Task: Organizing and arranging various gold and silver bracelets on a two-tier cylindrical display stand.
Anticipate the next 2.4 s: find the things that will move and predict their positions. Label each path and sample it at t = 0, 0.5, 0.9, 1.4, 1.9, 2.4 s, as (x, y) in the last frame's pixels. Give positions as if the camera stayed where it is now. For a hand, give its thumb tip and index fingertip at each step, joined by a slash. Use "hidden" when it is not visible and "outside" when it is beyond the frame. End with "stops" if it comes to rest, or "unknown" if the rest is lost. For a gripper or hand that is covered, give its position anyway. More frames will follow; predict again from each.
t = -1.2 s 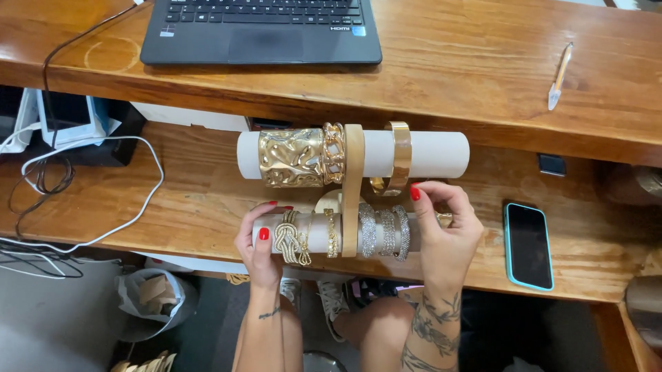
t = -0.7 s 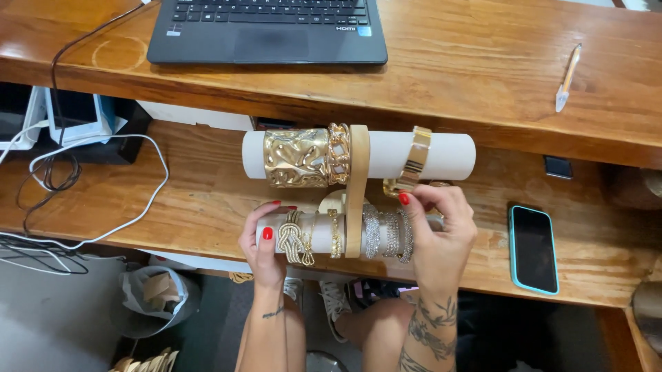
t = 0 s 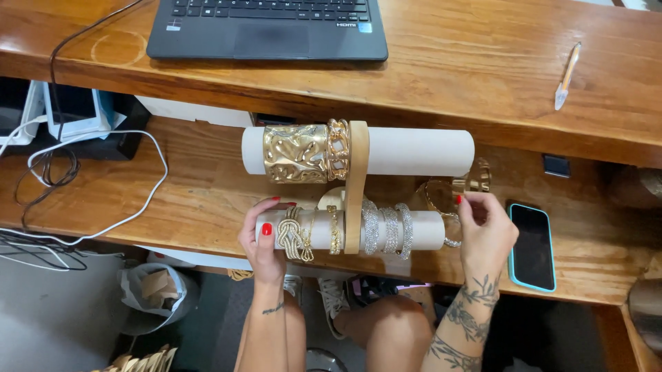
smooth gold bangle: (475, 180) (444, 194) stops
gold rope knot bracelet: (290, 235) (290, 235) (290, 235) (291, 240) (244, 236) (237, 177)
left hand: (267, 226)/(278, 201) (266, 226)/(275, 200) (268, 234)/(276, 195) (315, 271)/(304, 209) (265, 257)/(261, 212) (259, 186)/(237, 161)
right hand: (463, 201)/(465, 194) (436, 213)/(430, 206) (450, 196)/(442, 188) (411, 244)/(408, 206) stops

